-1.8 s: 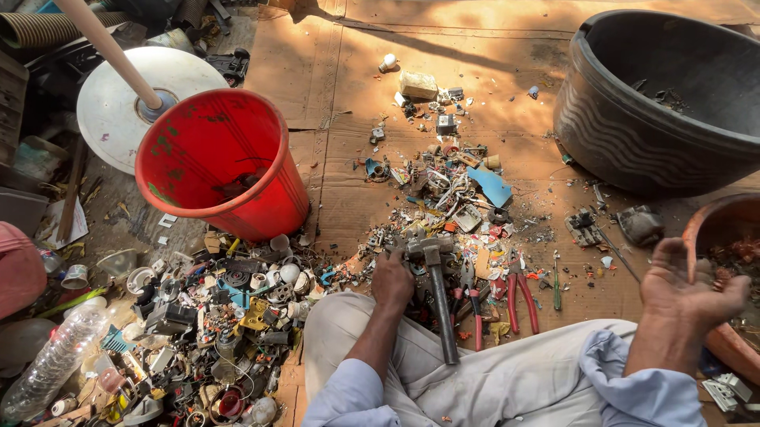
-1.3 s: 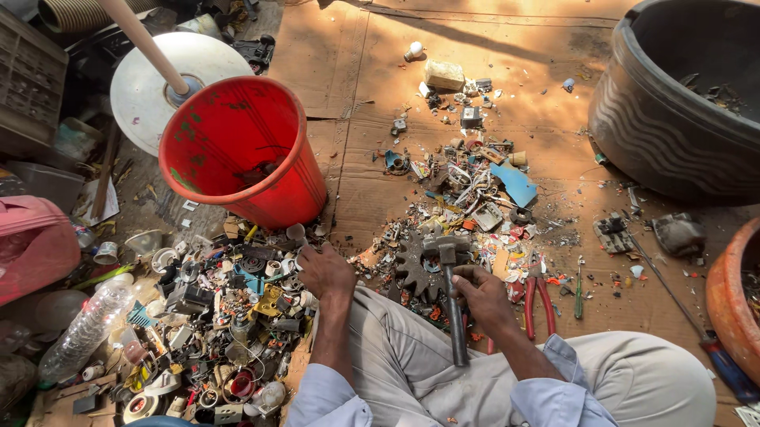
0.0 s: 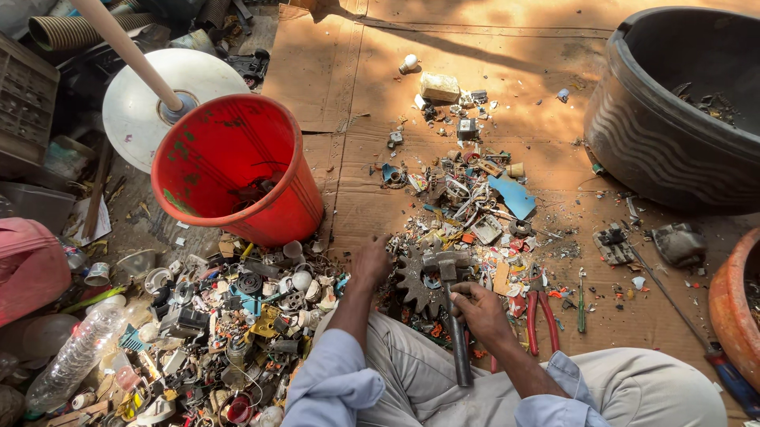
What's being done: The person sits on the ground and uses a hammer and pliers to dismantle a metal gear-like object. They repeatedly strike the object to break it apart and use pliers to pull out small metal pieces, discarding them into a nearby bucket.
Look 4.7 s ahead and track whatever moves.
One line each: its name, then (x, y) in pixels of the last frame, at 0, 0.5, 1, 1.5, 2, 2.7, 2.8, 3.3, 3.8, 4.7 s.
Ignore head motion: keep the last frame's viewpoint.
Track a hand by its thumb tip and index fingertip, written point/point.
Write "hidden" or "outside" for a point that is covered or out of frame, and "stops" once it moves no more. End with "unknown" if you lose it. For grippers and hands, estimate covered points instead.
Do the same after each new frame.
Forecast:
metal hammer with dark handle: (455, 311) (455, 311) (455, 311) (457, 311) (440, 288) (441, 283) (437, 287) (461, 296) (442, 292) (447, 293)
small dark component with metal bits: hidden (409, 251) (443, 290) (406, 285) (405, 283) (407, 282) (406, 284) (408, 278) (410, 279) (412, 283)
left hand: (387, 257)/(387, 239) (419, 263)/(410, 240) (434, 293)/(437, 284) (402, 275)/(406, 284) (403, 277)/(405, 285) (403, 274)/(406, 283) (404, 276)/(407, 286) (411, 279)/(403, 274) (411, 282)/(409, 282) (412, 280)/(409, 281)
right hand: (452, 295)/(450, 291) (454, 291)/(453, 277) (455, 294)/(443, 281) (450, 297)/(447, 306) (442, 310)/(448, 281) (442, 310)/(454, 279) (443, 312)/(447, 284) (452, 302)/(455, 283) (446, 318)/(454, 288) (450, 319)/(459, 290)

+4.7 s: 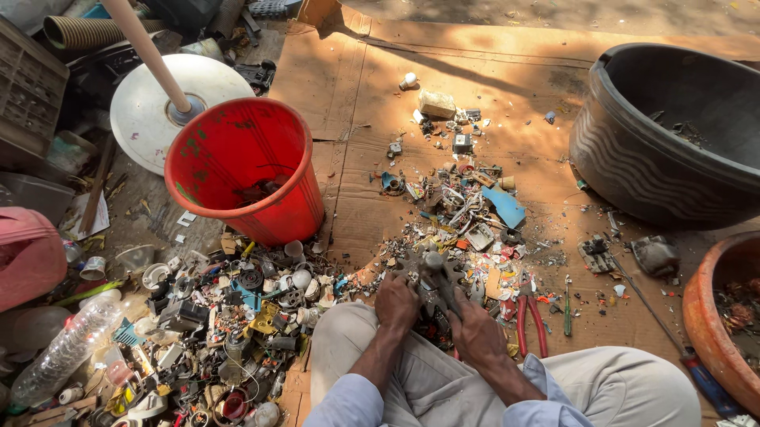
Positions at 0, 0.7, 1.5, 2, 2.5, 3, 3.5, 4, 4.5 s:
metal hammer with dark handle: (445, 287) (455, 276) (446, 320) stops
pliers with red and black handles: (460, 323) (460, 323) (460, 323) (460, 323) hidden hidden hidden (479, 306) (495, 274)
small dark component with metal bits: (411, 279) (410, 271) (437, 298) (439, 298) (433, 286) (432, 286) (438, 292) (417, 282) (410, 268)
left hand: (411, 276)/(407, 277) (406, 270)/(407, 272) (432, 291)/(434, 302) (441, 300)/(436, 303) (429, 281)/(435, 286) (424, 283)/(428, 277) (431, 287)/(434, 288) (409, 270)/(409, 268) (406, 267)/(405, 259)
right hand: (447, 312)/(456, 285) (453, 297)/(466, 271) (449, 297)/(444, 290) (455, 296)/(450, 293) (441, 288)/(441, 279) (438, 286)/(433, 286) (443, 295)/(442, 292) (479, 321)/(490, 320) (487, 303)/(489, 296)

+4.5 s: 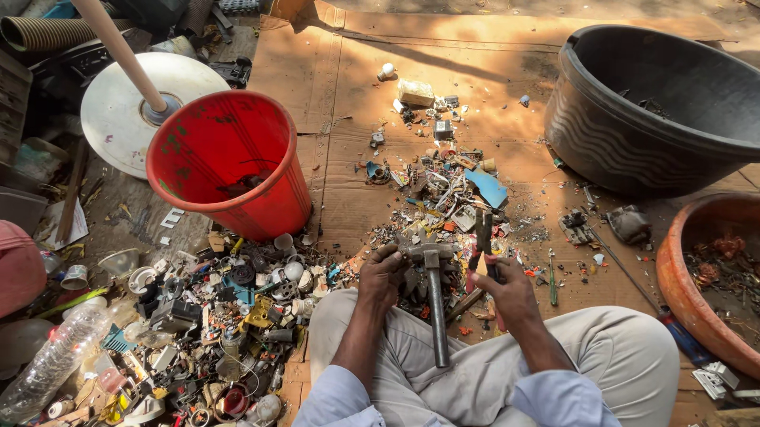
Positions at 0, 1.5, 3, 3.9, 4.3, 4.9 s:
pliers with red and black handles: (481, 254) (430, 303) (434, 291) (434, 294) (456, 288) (443, 301)
left hand: (396, 254)/(395, 247) (399, 257)/(396, 253) (397, 249)/(403, 261) (378, 243)/(395, 251) (396, 247)/(396, 243) (401, 253)/(407, 248)
right hand: (476, 280)/(477, 274) (441, 328)/(434, 304) (446, 311)/(440, 297) (448, 320)/(440, 300) (455, 310)/(450, 303) (452, 327)/(442, 312)

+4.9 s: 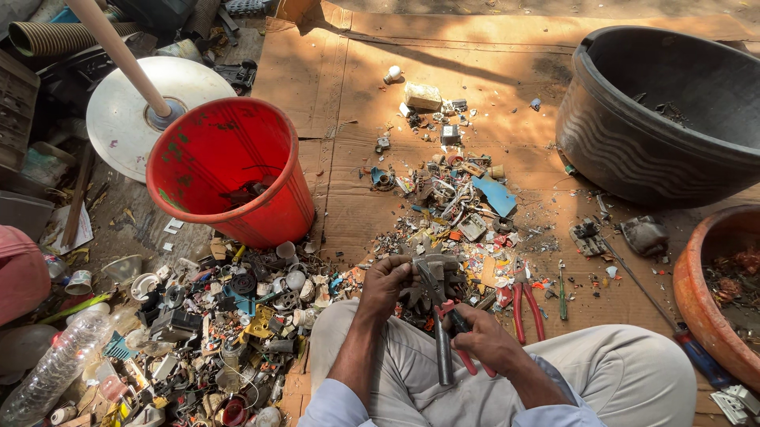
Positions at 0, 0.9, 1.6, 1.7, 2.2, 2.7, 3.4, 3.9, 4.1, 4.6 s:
pliers with red and black handles: (448, 314) (447, 310) (448, 323) (448, 323) (443, 315) (467, 334) (461, 322) (457, 321) (458, 325) (456, 306)
small dark component with metal bits: (412, 264) (415, 271) (415, 272) (415, 272) (413, 274) (419, 287) (415, 278) (417, 283) (418, 284) (419, 272)
left hand: (404, 263)/(411, 258) (412, 272)/(419, 269) (413, 271)/(422, 269) (415, 272)/(423, 271) (412, 274)/(419, 273) (417, 284)/(412, 297) (407, 265)/(412, 281) (418, 274)/(419, 289) (419, 278)/(420, 295) (420, 269)/(418, 284)
right hand: (456, 343)/(446, 327) (459, 345)/(456, 326) (467, 349)/(451, 335) (468, 350)/(452, 337) (468, 353)/(460, 346) (498, 364)/(478, 350) (477, 355)/(464, 346) (481, 350)/(463, 342) (478, 359)/(459, 352) (474, 336)/(461, 314)

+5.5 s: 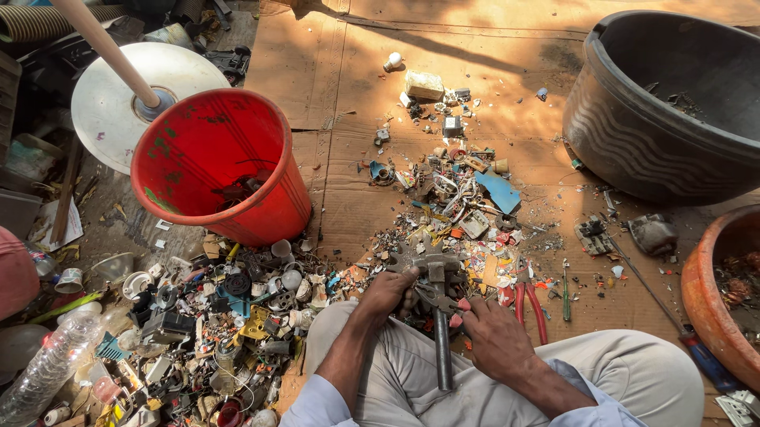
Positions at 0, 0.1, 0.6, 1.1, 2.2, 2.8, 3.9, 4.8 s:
metal hammer with dark handle: (441, 316) (441, 316) (441, 316) (441, 316) (441, 316) (441, 316) (441, 316) (457, 306)
pliers with red and black handles: (455, 311) (457, 309) (454, 310) (460, 311) (488, 269) (542, 287) (484, 300) (484, 300)
small dark component with metal bits: (414, 276) (415, 275) (409, 272) (393, 264) hidden hidden hidden hidden
white square plastic casing: hidden hidden hidden hidden hidden hidden (415, 295) (431, 336)
left hand: (415, 269)/(411, 294) (413, 267)/(416, 290) (407, 257)/(404, 291) (376, 250)/(398, 258) (633, 239)/(632, 246) (398, 243)/(383, 230) (349, 240)/(349, 236) (358, 243)/(359, 238)
right hand: (478, 335)/(468, 315) (479, 333)/(468, 314) (477, 336)/(464, 311) (475, 340)/(452, 318) unknown

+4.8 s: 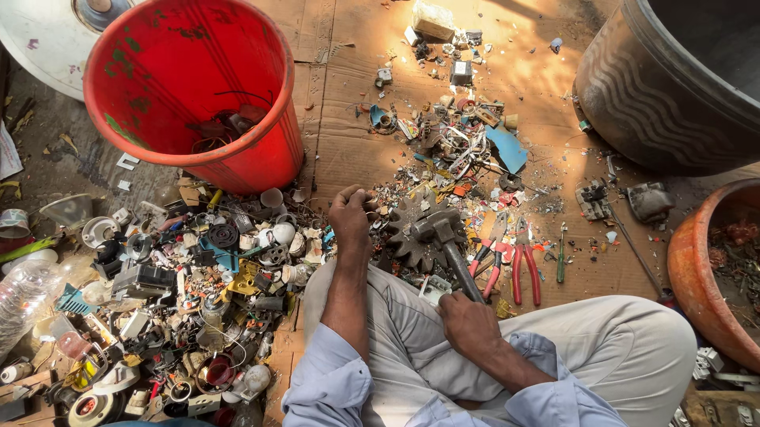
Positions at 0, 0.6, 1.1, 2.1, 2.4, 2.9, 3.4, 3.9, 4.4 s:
white square plastic casing: (435, 291) (421, 260) (247, 304) stops
bunch of white wires: (468, 152) (468, 152) (468, 152) (469, 148) (518, 118) (545, 161) (439, 287) (417, 324) (387, 349)
left hand: (361, 191)/(360, 187) (363, 190)/(364, 188) (374, 189)/(374, 187) (381, 192)/(383, 191) (386, 190)/(388, 190) (397, 193)/(399, 193) (447, 249)/(456, 254) (407, 279)/(408, 297) (342, 293)/(355, 293)
right hand: (439, 310)/(445, 310) (423, 290)/(424, 284) (488, 188)/(495, 181) (446, 152)/(472, 153) (529, 101)/(519, 107) (547, 149)/(546, 159) (443, 368)/(447, 360) (447, 215)/(449, 206) (501, 179)/(494, 181)

